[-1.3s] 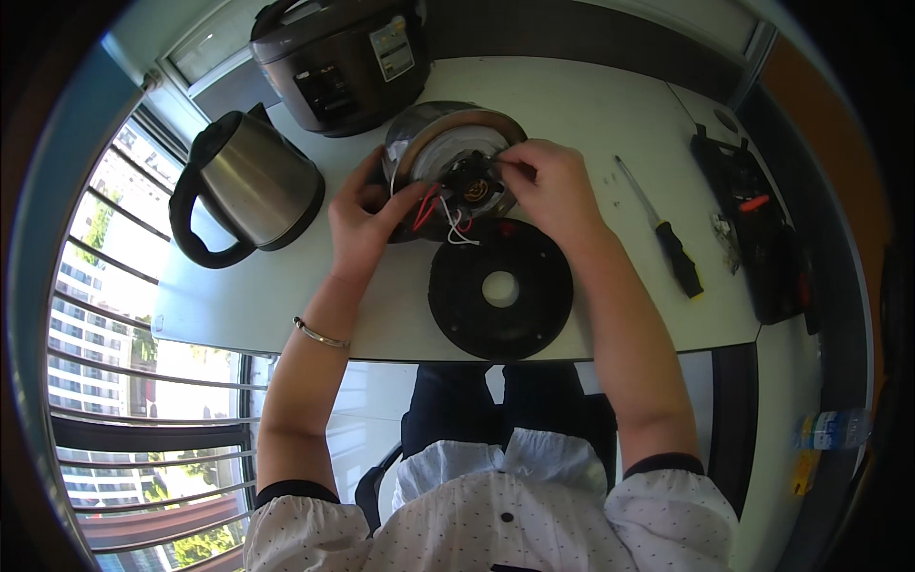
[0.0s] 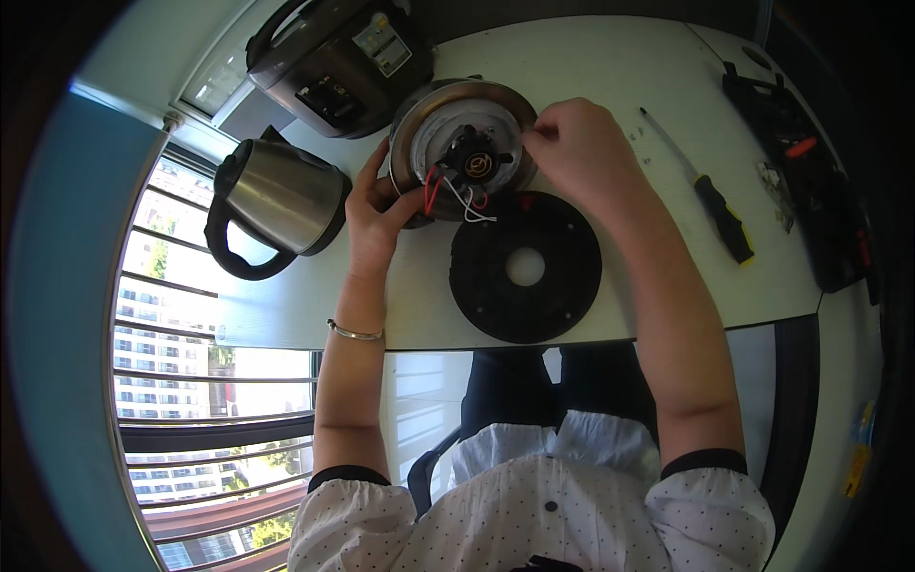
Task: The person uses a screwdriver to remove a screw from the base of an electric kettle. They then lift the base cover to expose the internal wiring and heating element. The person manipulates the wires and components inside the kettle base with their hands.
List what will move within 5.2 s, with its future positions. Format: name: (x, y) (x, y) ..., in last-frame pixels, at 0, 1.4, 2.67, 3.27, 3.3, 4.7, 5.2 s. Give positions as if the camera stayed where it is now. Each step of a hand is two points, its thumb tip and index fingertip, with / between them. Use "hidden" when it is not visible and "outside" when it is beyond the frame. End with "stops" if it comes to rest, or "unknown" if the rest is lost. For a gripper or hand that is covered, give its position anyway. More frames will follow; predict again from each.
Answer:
steel electric kettle with exposed wiring: (462, 150) (450, 145) (438, 128) (428, 119) (431, 119) (445, 112) (454, 116)
round black plastic base cover: (525, 267) (525, 267) (449, 286) (421, 288) (421, 287) (433, 293) (452, 296)
left hand: (421, 192)/(390, 146) (409, 188)/(386, 147) (383, 172)/(390, 150) (382, 166)/(391, 144) (384, 166)/(391, 143) (391, 166)/(410, 141) (404, 171)/(424, 144)
right hand: (533, 140)/(539, 147) (509, 168)/(500, 170) (485, 162)/(466, 149) (480, 171)/(464, 152) (480, 172)/(464, 152) (511, 118)/(528, 55) (493, 127)/(529, 57)

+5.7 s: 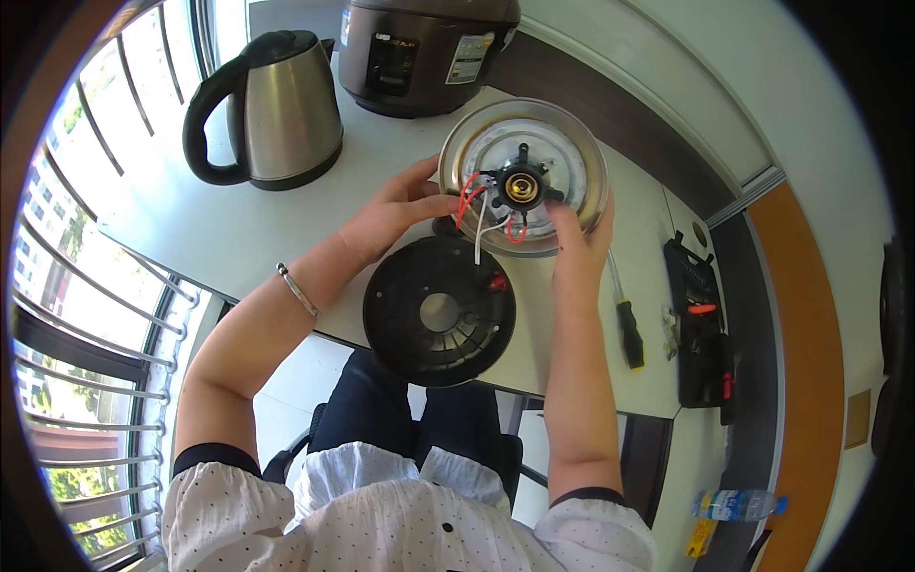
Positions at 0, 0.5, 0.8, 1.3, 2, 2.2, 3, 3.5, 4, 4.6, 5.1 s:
steel electric kettle with exposed wiring: (522, 177) (535, 178) (536, 182) (545, 180) (544, 176) (542, 173) (538, 172) (532, 171) (527, 171) stops
round black plastic base cover: (439, 312) (455, 314) (461, 323) (471, 318) (468, 309) (465, 305) (455, 298) (449, 295) stops
left hand: (456, 202)/(459, 160) (462, 182)/(462, 164) (473, 184)/(473, 170) (495, 187)/(485, 164) (486, 179)/(486, 167) (484, 182)/(481, 161) (493, 212)/(482, 163) (484, 211)/(482, 170) (481, 209)/(481, 171) (474, 210)/(477, 171) (472, 210)/(477, 173)
right hand: (553, 206)/(593, 164) (571, 201)/(592, 171) (574, 207)/(593, 172) (589, 206)/(595, 176) (584, 199)/(593, 177) (585, 197)/(591, 179) (573, 196)/(596, 178) (567, 198)/(595, 178) (552, 197)/(593, 182) (546, 199)/(595, 180) (544, 200)/(597, 179)

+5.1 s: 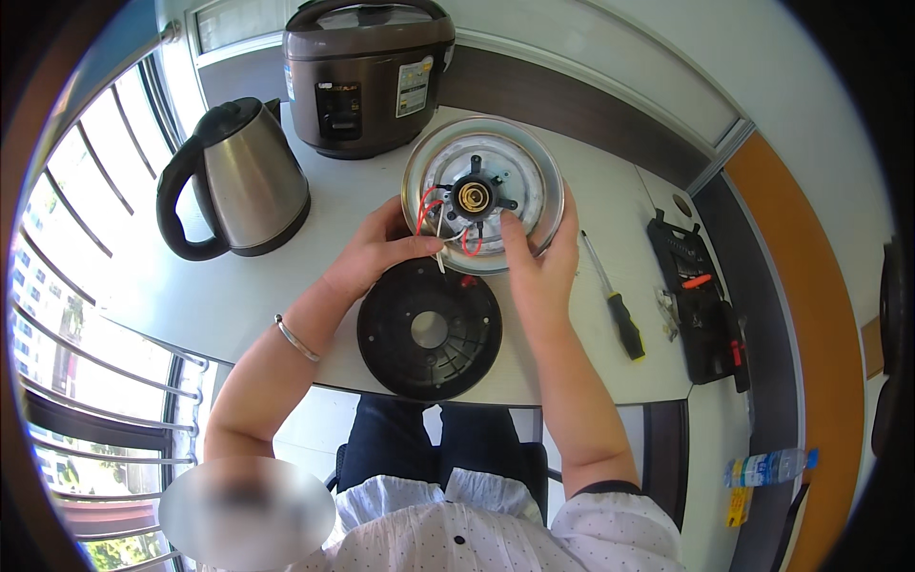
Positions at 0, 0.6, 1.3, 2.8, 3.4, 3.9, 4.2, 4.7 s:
round black plastic base cover: (429, 329) (432, 329) (450, 328) (465, 335) (461, 333) (452, 331) (450, 330) (444, 327)
left hand: (439, 242)/(439, 202) (447, 243)/(443, 198) (450, 237)/(446, 195) (443, 225)/(438, 191) (447, 235)/(422, 179) (437, 225)/(418, 175) (432, 217)/(419, 173) (421, 205)/(432, 191)
right hand: (507, 217)/(557, 182) (514, 210)/(558, 176) (527, 207)/(561, 176) (533, 206)/(556, 173) (529, 216)/(550, 174) (519, 212)/(541, 174) (512, 215)/(543, 173) (508, 212)/(539, 175)

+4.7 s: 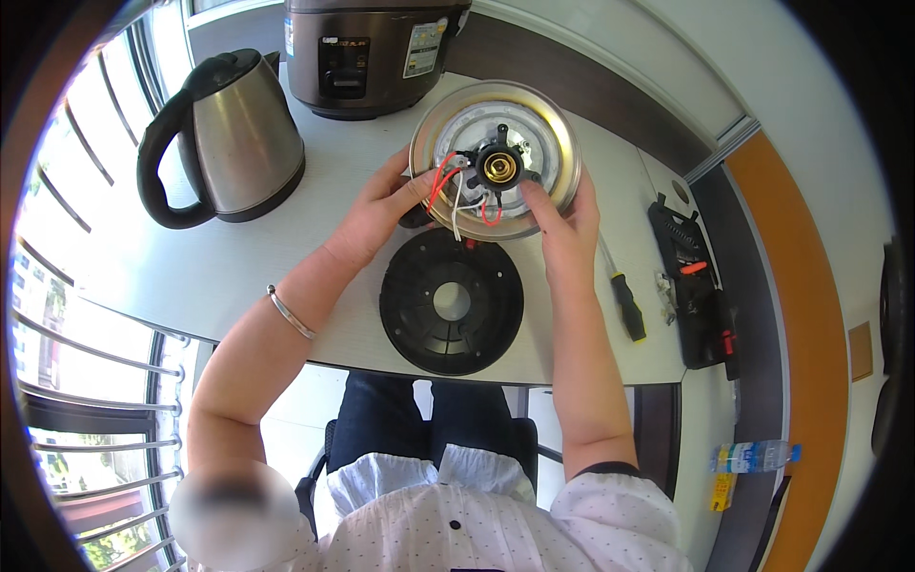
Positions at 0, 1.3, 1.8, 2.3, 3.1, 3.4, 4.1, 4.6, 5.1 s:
left hand: (433, 169)/(443, 156) (412, 180)/(424, 165) (417, 185)/(428, 169) (429, 187)/(433, 166) (441, 184)/(443, 157) (437, 171)/(443, 158) (444, 176)/(421, 142) (452, 180)/(432, 143) (448, 183)/(428, 146)
right hand: (525, 183)/(556, 147) (501, 196)/(562, 145) (506, 197)/(562, 144) (511, 194)/(564, 142) (520, 186)/(563, 137) (526, 186)/(564, 136) (533, 198)/(562, 136) stops

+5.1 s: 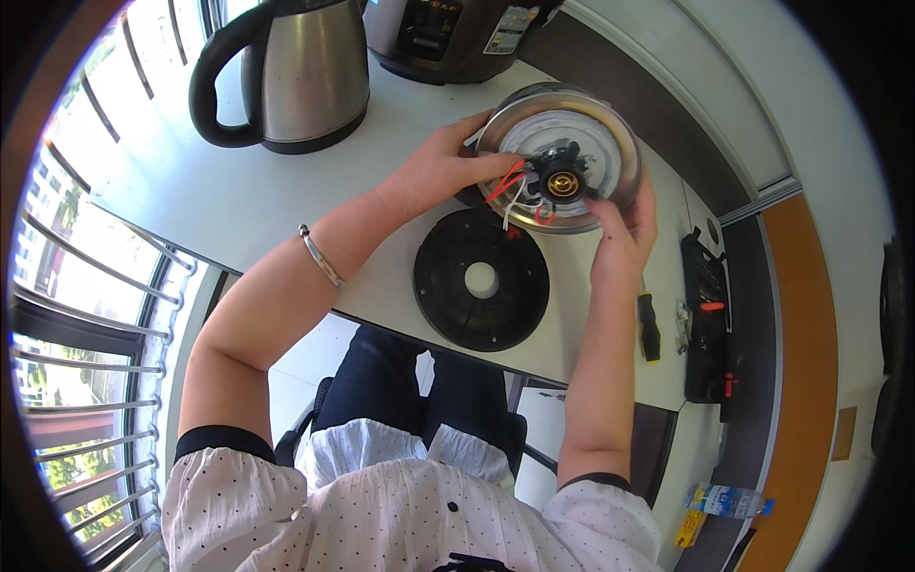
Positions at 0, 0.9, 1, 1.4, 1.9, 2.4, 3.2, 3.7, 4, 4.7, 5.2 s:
steel electric kettle with exposed wiring: (558, 157) (555, 158) (555, 159) (556, 158) (558, 158) (557, 158) (541, 154) (539, 153) (537, 152) (526, 169) (523, 179)
left hand: (518, 165)/(498, 124) (515, 158)/(504, 142) (515, 158)/(504, 143) (516, 154)/(507, 143) (518, 151)/(512, 144) (512, 142)/(511, 139) (481, 124)/(484, 136) (479, 121)/(481, 143) (474, 119)/(477, 142) (468, 132)/(468, 125) (468, 144)/(472, 117)
right hand: (591, 204)/(632, 148) (589, 204)/(630, 146) (590, 204)/(631, 146) (590, 202)/(632, 148) (593, 204)/(632, 152) (596, 200)/(634, 152) (576, 192)/(613, 152) (574, 192)/(613, 151) (570, 190)/(609, 151) (564, 208)/(581, 163) (593, 219)/(607, 212)

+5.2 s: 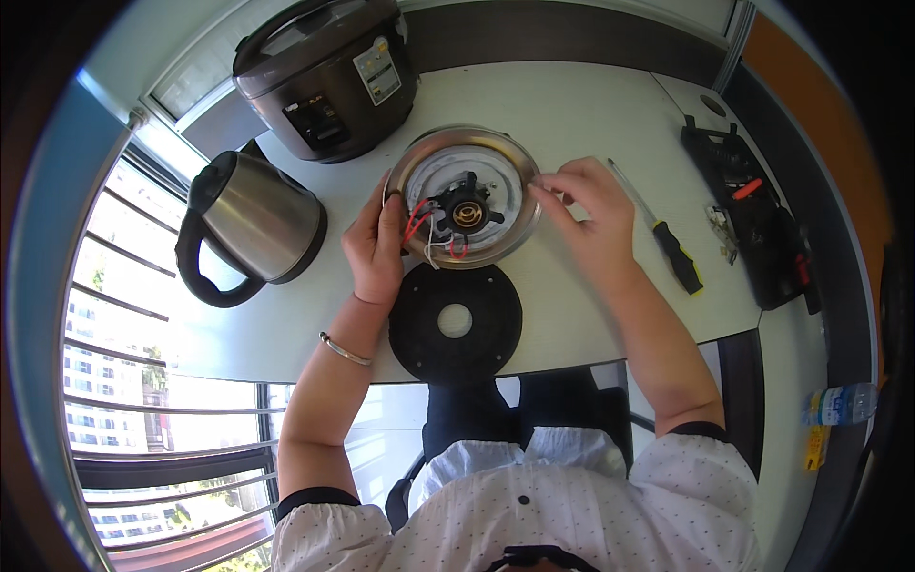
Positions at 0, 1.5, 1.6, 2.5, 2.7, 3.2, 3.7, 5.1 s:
left hand: (395, 203)/(389, 176) (412, 202)/(398, 173) stops
right hand: (536, 196)/(543, 181) (523, 205)/(514, 187) (524, 205)/(515, 190) (526, 200)/(515, 185) (528, 203)/(516, 188) (533, 205)/(520, 194) (529, 202)/(512, 186) (539, 191)/(541, 158)

